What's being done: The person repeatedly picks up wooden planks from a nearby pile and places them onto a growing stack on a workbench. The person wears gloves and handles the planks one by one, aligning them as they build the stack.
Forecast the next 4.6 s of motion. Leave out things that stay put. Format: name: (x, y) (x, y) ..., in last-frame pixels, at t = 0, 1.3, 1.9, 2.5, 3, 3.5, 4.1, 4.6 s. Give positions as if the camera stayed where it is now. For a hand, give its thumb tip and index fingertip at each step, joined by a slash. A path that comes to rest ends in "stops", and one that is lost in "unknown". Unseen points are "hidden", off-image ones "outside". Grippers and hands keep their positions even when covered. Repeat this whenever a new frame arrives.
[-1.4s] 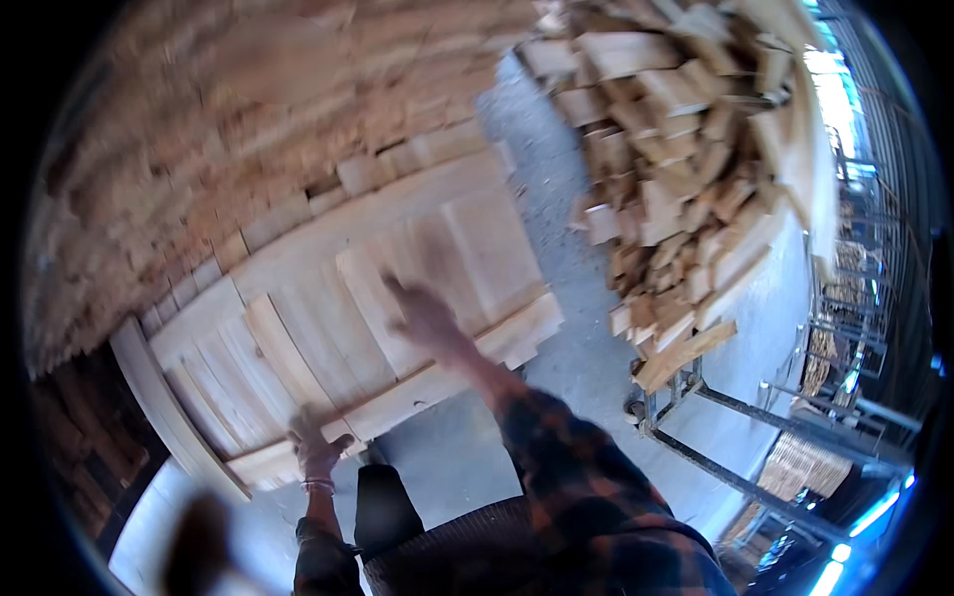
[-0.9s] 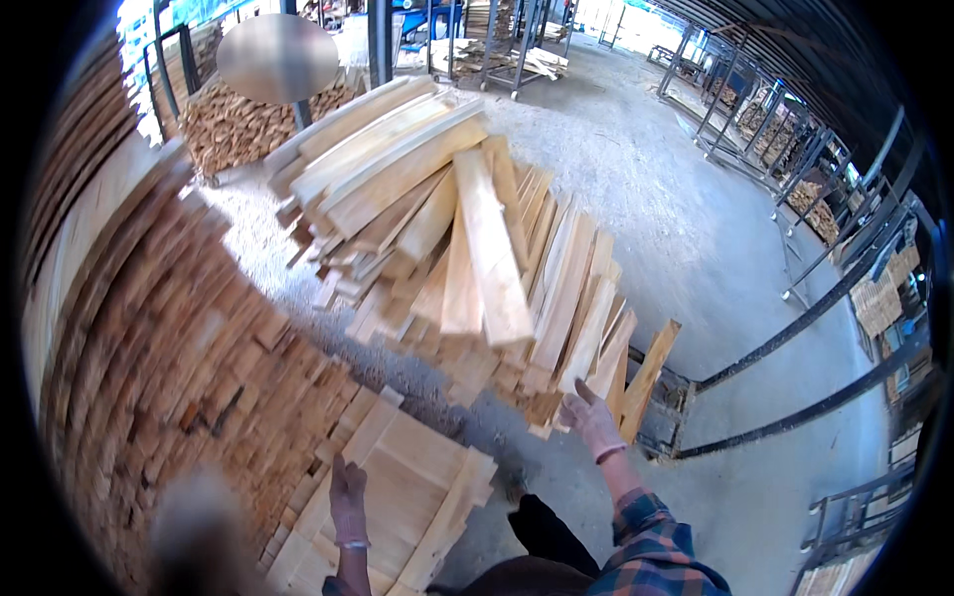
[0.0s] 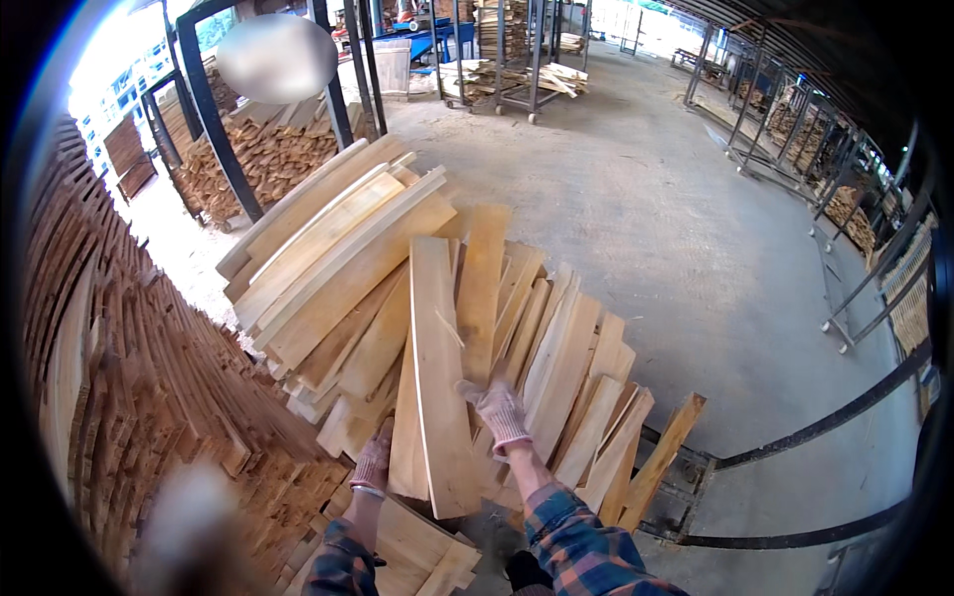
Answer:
bundle of pale wooden planks: (440, 372) (501, 458) (523, 471) (446, 572) outside outside outside outside
left hand: (388, 421)/(401, 421) (472, 510)/(476, 501) (499, 505)/(511, 498) outside/(426, 595) outside outside outside outside
right hand: (469, 379)/(496, 364) (543, 452)/(536, 451) (550, 487)/(542, 488) (481, 591)/(467, 583) (397, 564)/(399, 541) outside/(343, 589) outside/(361, 575) outside/(358, 575)

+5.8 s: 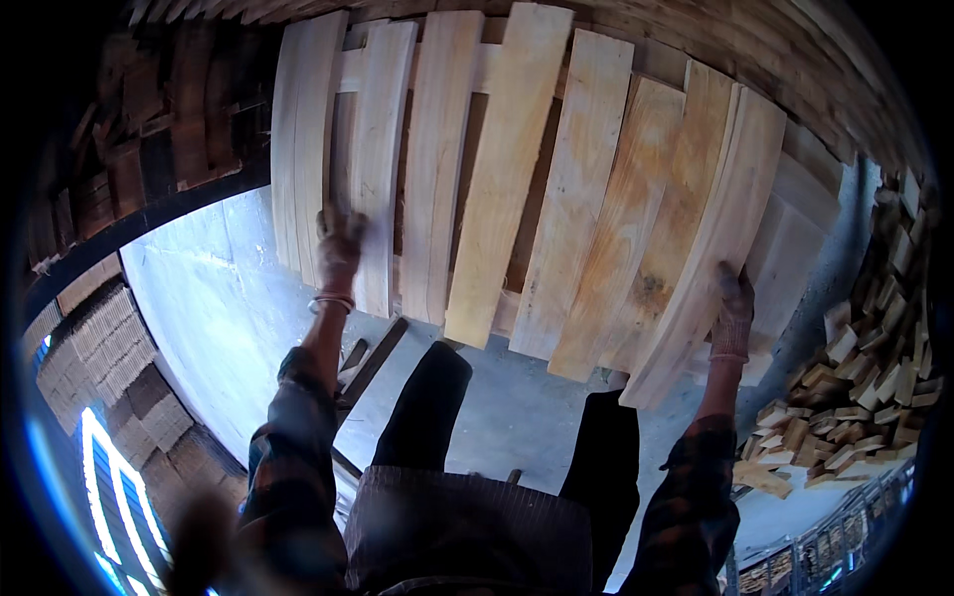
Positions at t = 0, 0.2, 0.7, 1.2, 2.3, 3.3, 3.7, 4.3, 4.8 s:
yellowish wooden plank: (504, 171) (504, 171) (504, 171) (504, 171) (435, 170) (326, 159) (336, 169) (333, 194) (393, 347)
whitish wooden plank: (377, 164) (394, 163) (399, 162) (372, 157) (366, 156) (368, 158) (369, 162) (358, 143) (358, 143)
pinkish wooden plank: (438, 164) (438, 164) (438, 164) (438, 164) (438, 164) (417, 155) (414, 160) (408, 135) (408, 135)
long pale brown wooden plank: (715, 246) (721, 249) (694, 238) (663, 221) (719, 252) (696, 241) (660, 234) (665, 228) (664, 226)
left hand: (365, 215)/(339, 203) (390, 228)/(352, 207) (343, 213)/(303, 201) (355, 213)/(306, 201) (402, 322)/(415, 312) (371, 234)/(319, 211) (371, 234)/(323, 208) (332, 200)/(310, 187) (370, 329)/(393, 325)
right hand: (728, 268)/(729, 256) (727, 265)/(728, 254) (704, 256)/(705, 244) (673, 231)/(674, 225) (691, 261)/(757, 234) (678, 236)/(737, 211) (642, 233)/(705, 200) (657, 234)/(692, 199) (478, 405)/(460, 358)

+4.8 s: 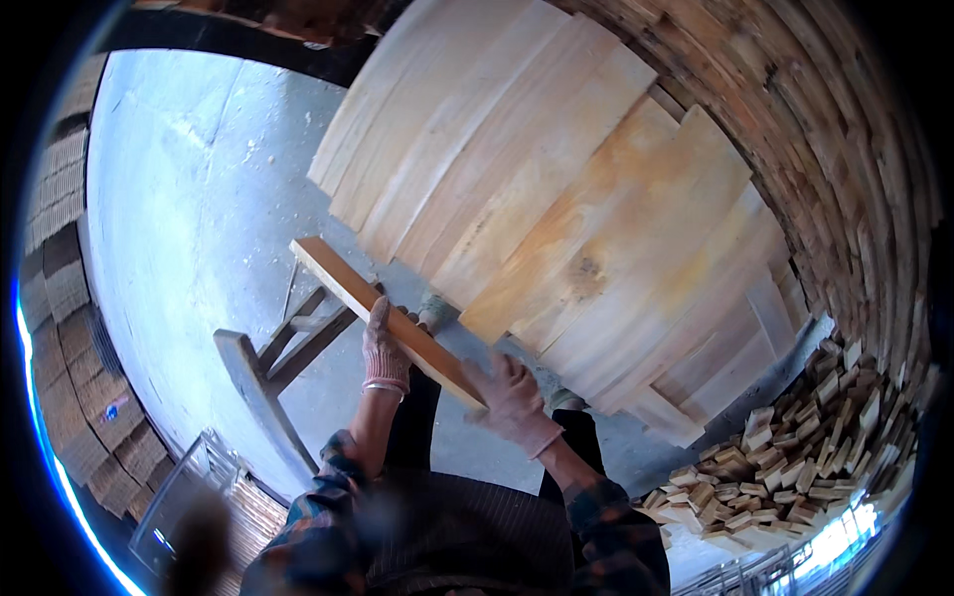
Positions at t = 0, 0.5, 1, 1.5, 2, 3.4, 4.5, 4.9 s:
yellowish wooden plank: (388, 320) (412, 300) (523, 230) (511, 242) (511, 242) (439, 303) hidden hidden
left hand: (381, 296)/(398, 298) (408, 288)/(407, 283) (335, 104)/(324, 95) (367, 50)/(365, 64) (364, 65)/(350, 57) (398, 291)/(407, 276) (587, 394)/(603, 358) (801, 503)/(823, 466)
right hand: (475, 406)/(475, 357) (495, 361)/(506, 302) (583, 312)/(614, 266) (700, 331)/(711, 327) (688, 320)/(714, 317) (476, 375)/(474, 317) (617, 425)/(653, 409) (712, 529)/(720, 529)

